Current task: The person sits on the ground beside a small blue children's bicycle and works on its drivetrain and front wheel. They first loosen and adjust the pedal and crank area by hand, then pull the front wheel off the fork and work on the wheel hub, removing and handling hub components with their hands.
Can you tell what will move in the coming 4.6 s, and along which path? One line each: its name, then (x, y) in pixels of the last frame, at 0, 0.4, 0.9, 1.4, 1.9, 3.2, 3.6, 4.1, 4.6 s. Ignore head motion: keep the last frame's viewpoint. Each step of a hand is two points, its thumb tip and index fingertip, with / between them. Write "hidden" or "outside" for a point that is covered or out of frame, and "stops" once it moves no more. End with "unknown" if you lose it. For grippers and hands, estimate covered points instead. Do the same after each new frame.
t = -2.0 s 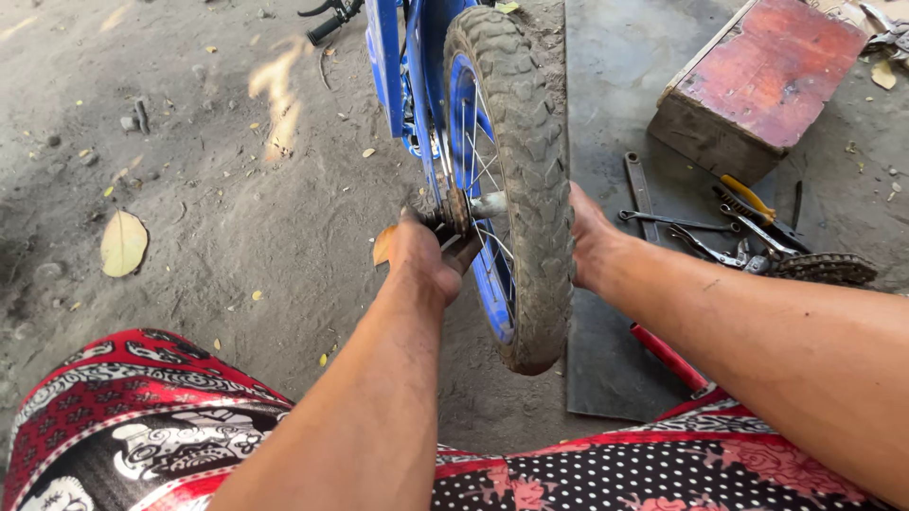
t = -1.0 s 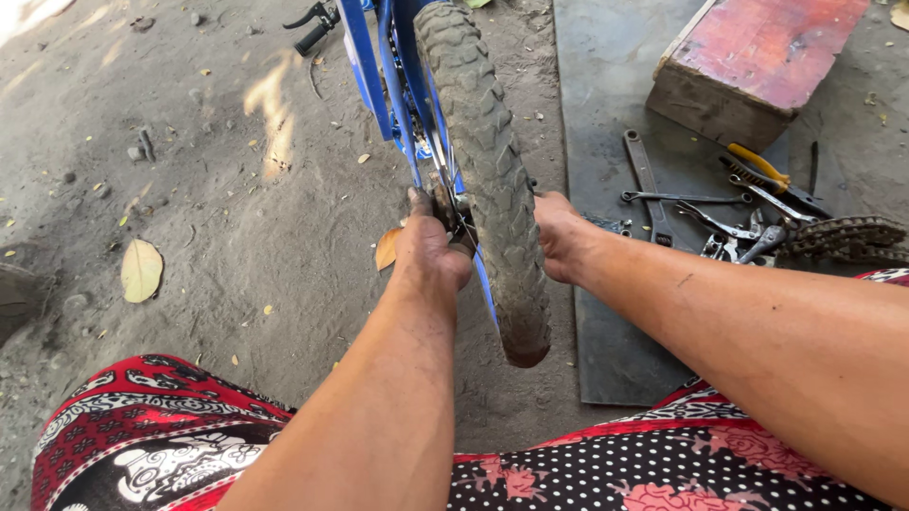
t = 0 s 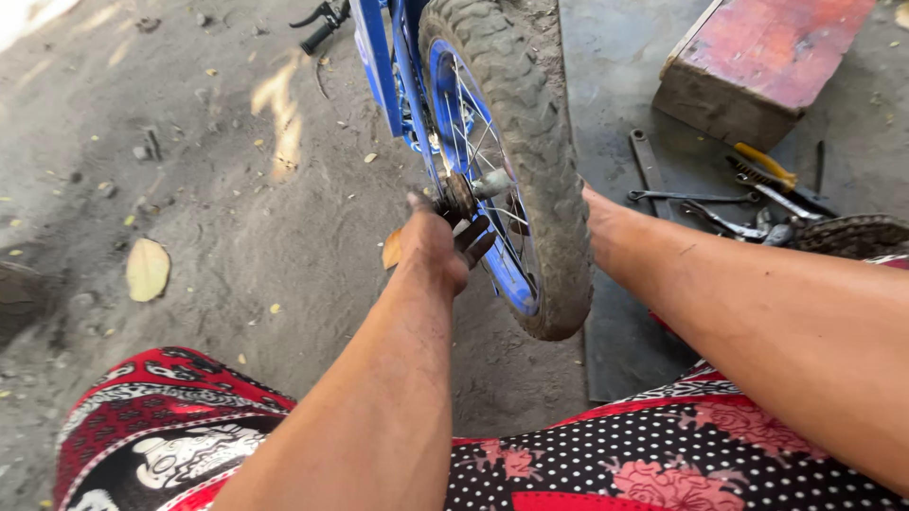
blue bicycle wheel with knobby tire: (508, 173) (512, 166) (518, 163) (523, 183) (520, 193) (519, 198) (513, 190) (497, 180) (502, 174)
left hand: (415, 195)/(453, 198) (417, 204)/(454, 196) (422, 197)/(454, 185) (424, 194)/(459, 197) (410, 191)/(448, 183) (379, 215)/(422, 214) (419, 206)/(443, 200) (411, 200)/(439, 196) (406, 189)/(424, 194)
right hand: (512, 167)/(507, 188) (511, 171)/(498, 192) (513, 169)/(494, 193) (520, 194)/(502, 217) (504, 202)/(498, 229) (505, 198)/(495, 228) (502, 187)/(492, 217) (505, 185)/(496, 216) (517, 283)/(513, 322)

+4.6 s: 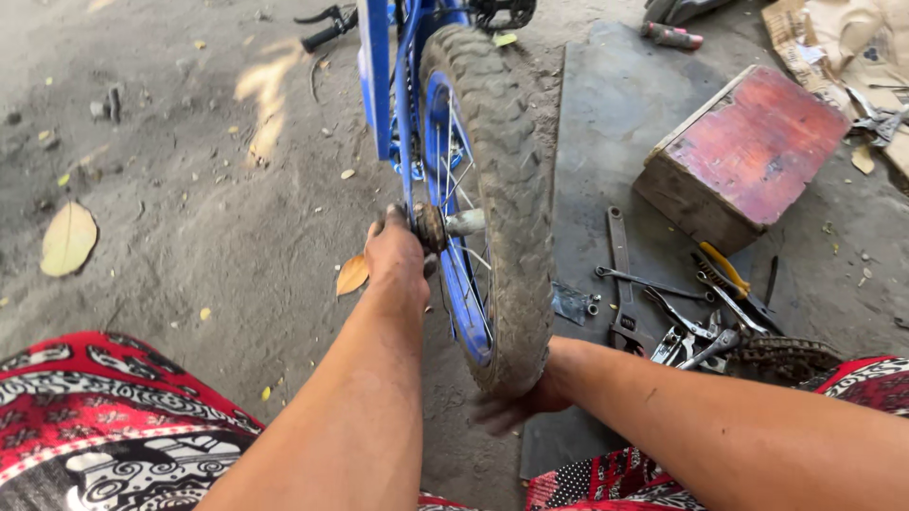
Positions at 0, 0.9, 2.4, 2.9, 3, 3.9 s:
blue bicycle wheel with knobby tire: (489, 213) (493, 213) (472, 183) (475, 176) (467, 177) (484, 199)
left hand: (390, 203)/(406, 212) (389, 211)/(409, 217) (403, 262)/(401, 267) (386, 260)/(384, 267) (382, 258)/(380, 266) (349, 212)/(379, 225)
right hand: (477, 322)/(464, 360) (491, 309)/(476, 344) (433, 244)/(444, 258) (442, 235)/(451, 249) (445, 245)/(437, 241) (469, 233)/(453, 246)

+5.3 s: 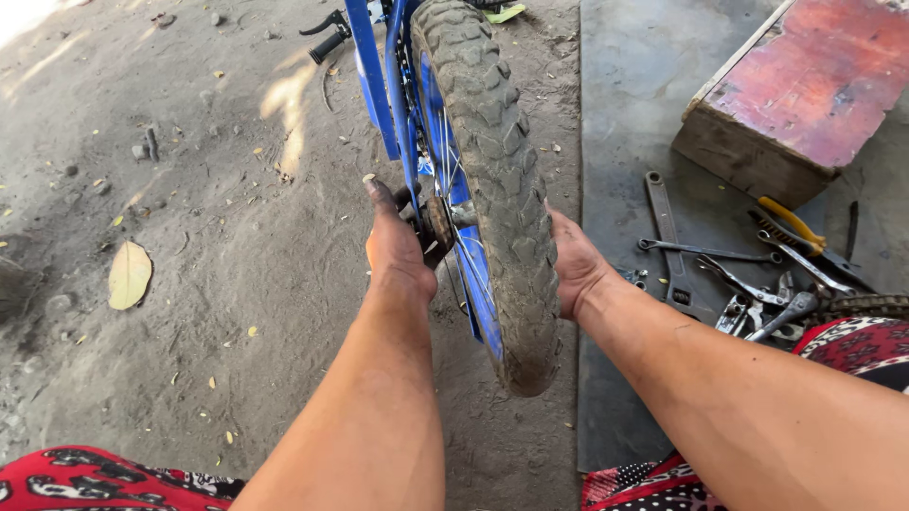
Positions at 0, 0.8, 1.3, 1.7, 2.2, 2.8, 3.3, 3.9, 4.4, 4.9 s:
blue bicycle wheel with knobby tire: (491, 199) (515, 182) (520, 185) (520, 189) (517, 193) (485, 194) (479, 181) (521, 151) (483, 155) (472, 149)
left hand: (371, 183)/(417, 188) (385, 162)/(430, 176) (389, 157)/(431, 173) (406, 168)/(430, 175) (396, 176)/(429, 185) (386, 185)/(384, 206) (444, 177)/(479, 193) (453, 126)/(457, 133) (437, 142)/(454, 159) (437, 132)/(454, 144)
right hand: (541, 210)/(505, 221) (541, 197)/(516, 213) (532, 193)/(511, 216) (543, 183)/(518, 198) (536, 201)/(521, 220) (532, 189)/(492, 207) (525, 192)/(494, 203) (500, 162)/(472, 175) (485, 170)/(465, 184) (504, 143)/(465, 161)

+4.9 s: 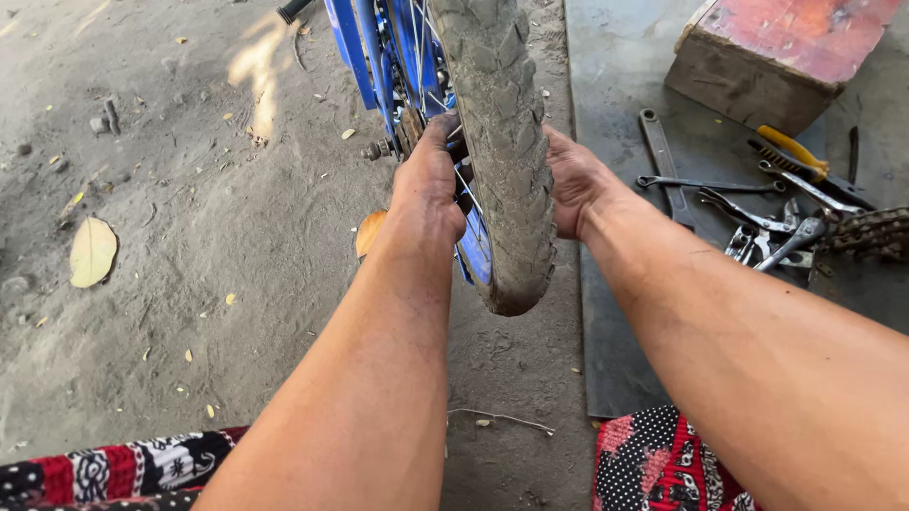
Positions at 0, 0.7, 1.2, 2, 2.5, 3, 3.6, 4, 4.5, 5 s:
blue bicycle wheel with knobby tire: (491, 128) (509, 119) (505, 121) (505, 106) (511, 92) (517, 93) (530, 98) (521, 91) (502, 90) (510, 89)
left hand: (453, 112)/(470, 125) (443, 87)/(459, 120) (458, 102)/(475, 123) (453, 97)/(463, 119) (449, 116)/(447, 134) (449, 114)/(444, 131) (407, 120)/(413, 121) (463, 140)/(470, 150) (472, 155)/(470, 138) (470, 159)/(464, 148)
right hand: (526, 118)/(486, 141) (509, 86)/(474, 111) (516, 101)/(485, 120) (517, 121)/(498, 122) (529, 89)/(496, 104) (537, 92)/(507, 107) (539, 105)/(516, 122) (547, 100)/(517, 119) (559, 102)/(525, 106) (542, 99)/(513, 114)

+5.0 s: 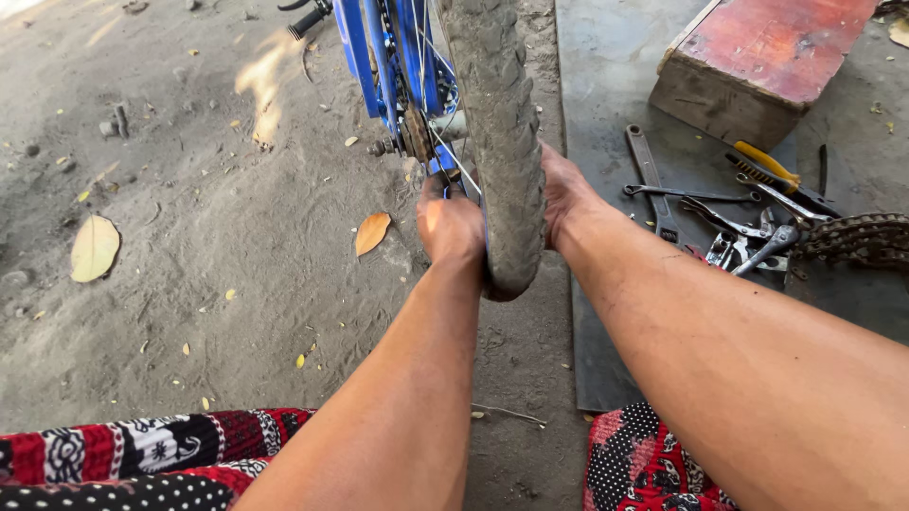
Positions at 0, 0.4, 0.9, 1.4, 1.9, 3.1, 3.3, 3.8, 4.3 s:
blue bicycle wheel with knobby tire: (489, 122) (487, 118) (493, 124) (508, 184) (543, 170) (544, 139) (537, 132) (490, 131) (476, 133)
left hand: (454, 186)/(449, 176) (458, 187)/(460, 178) (432, 164)/(454, 187) (403, 200)/(415, 213) (456, 171)/(480, 176) (431, 159)/(435, 164) (424, 161)/(439, 180) (438, 184)/(450, 206) (471, 184)/(445, 186)
right hand: (516, 130)/(491, 144) (530, 135)/(483, 153) (526, 134)/(482, 153) (541, 138)/(497, 158) (504, 173)/(490, 191) (472, 142)/(454, 158) (471, 158)/(478, 189) (426, 285)/(423, 298) (498, 201)/(486, 211)

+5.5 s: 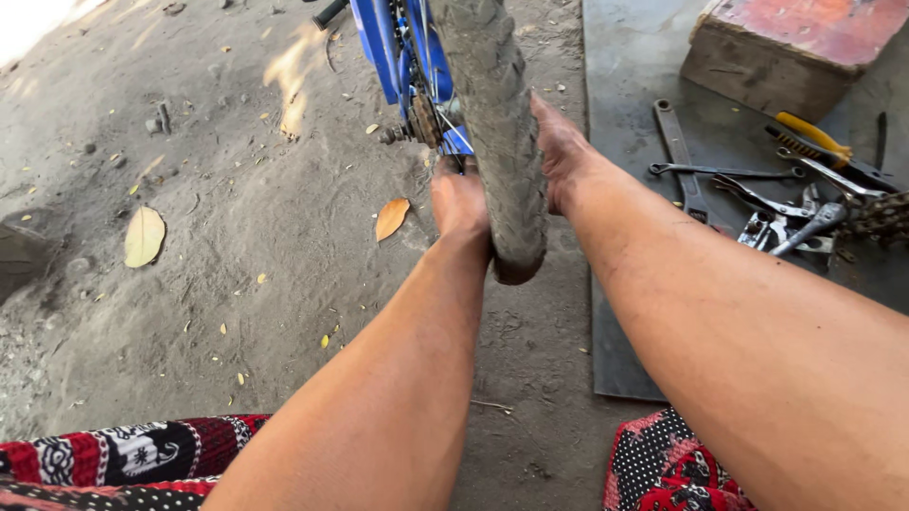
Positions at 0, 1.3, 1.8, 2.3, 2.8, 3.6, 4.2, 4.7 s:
blue bicycle wheel with knobby tire: (489, 114) (462, 42) (508, 43) (399, 84) (390, 109) (356, 121) (356, 112) (344, 116)
left hand: (471, 154)/(467, 154) outside/(519, 17) (526, 3)/(523, 41) (471, 109)/(484, 130) (429, 112)/(454, 151) (403, 96)/(399, 118) (418, 101)/(401, 119) (409, 97)/(397, 127)
right hand: (514, 83)/(479, 107) (520, 152)/(502, 164) (497, 137)/(482, 155) (475, 125)/(467, 150) (449, 91)/(435, 117) (420, 75)/(416, 82) (425, 75)/(418, 88) (428, 74)/(432, 91)

